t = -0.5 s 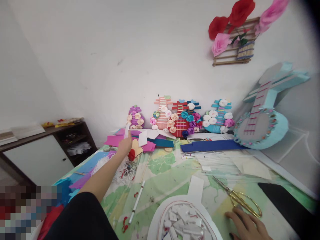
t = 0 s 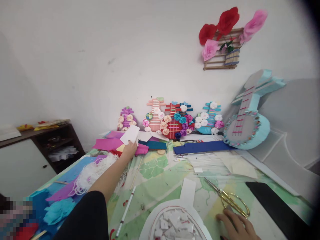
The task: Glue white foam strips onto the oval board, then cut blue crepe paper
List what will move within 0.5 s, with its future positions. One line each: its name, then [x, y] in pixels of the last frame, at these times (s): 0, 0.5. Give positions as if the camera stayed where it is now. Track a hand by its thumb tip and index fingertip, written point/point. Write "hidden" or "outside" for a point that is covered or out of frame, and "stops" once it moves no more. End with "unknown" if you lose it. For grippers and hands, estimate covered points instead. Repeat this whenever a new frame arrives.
left hand: [135, 147]/[135, 143] [122, 137]/[118, 128]

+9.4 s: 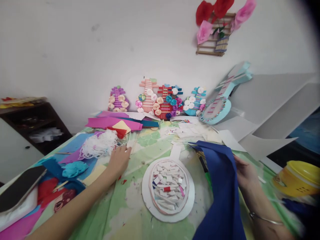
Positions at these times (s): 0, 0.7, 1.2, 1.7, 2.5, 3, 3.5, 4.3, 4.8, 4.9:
white oval foam board with handle: [168, 186] [147, 171] [134, 162] stops
dark blue crepe paper: [222, 193] [223, 183] [207, 187] [181, 191] [181, 192] [188, 189] [179, 189] [175, 172] [177, 180] [178, 180]
gold scissors: [196, 148] [196, 148] [196, 148] [196, 148] [196, 148] [197, 150] [198, 152] [209, 130] [213, 134] [213, 134]
green utility knife: [207, 175] [207, 175] [207, 175] [207, 175] [207, 175] [207, 175] [207, 175] [207, 175] [216, 193] [222, 180]
right hand: [229, 158]/[228, 153] [232, 157]/[228, 150] [211, 153]/[206, 144] [185, 162]/[190, 153] [177, 165]/[178, 156] [205, 156]/[202, 150] [198, 154]/[199, 151] [207, 135]/[210, 133] [213, 188]/[217, 184] [219, 174]/[223, 172]

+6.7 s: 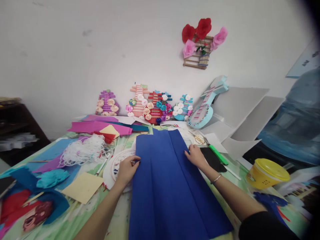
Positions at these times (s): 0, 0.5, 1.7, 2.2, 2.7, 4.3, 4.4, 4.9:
white oval foam board with handle: [119, 167] [119, 167] [119, 167] [119, 167] [123, 168] [123, 152] [136, 170] [156, 187]
dark blue crepe paper: [170, 185] [167, 184] [168, 182] [173, 183] [170, 183] [174, 183] [175, 182] [188, 178]
left hand: [138, 161]/[141, 159] [136, 163]/[139, 159] [131, 161]/[136, 157] [116, 156]/[111, 152] [116, 154]/[119, 154] [114, 144]/[115, 140] [129, 154]/[132, 150] [154, 158]/[160, 158]
right hand: [185, 152]/[189, 150] [176, 157]/[179, 154] [189, 144]/[189, 146] [196, 149]/[196, 150] [198, 156]/[200, 153] [206, 161]/[201, 152] [207, 160]/[201, 151] [196, 141]/[192, 135]

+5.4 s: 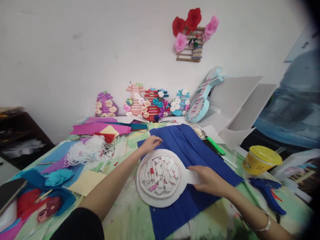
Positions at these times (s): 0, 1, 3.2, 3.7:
white oval foam board with handle: [162, 176] [167, 171] [160, 179] [160, 179]
dark blue crepe paper: [186, 170] [176, 169] [171, 170] [169, 169]
left hand: [158, 143]/[162, 142] [136, 145]/[135, 148] [135, 159]/[134, 151] [135, 158]/[133, 152]
right hand: [197, 184]/[187, 170] [184, 216]/[187, 192] [194, 150]/[199, 145] [195, 145]/[197, 143]

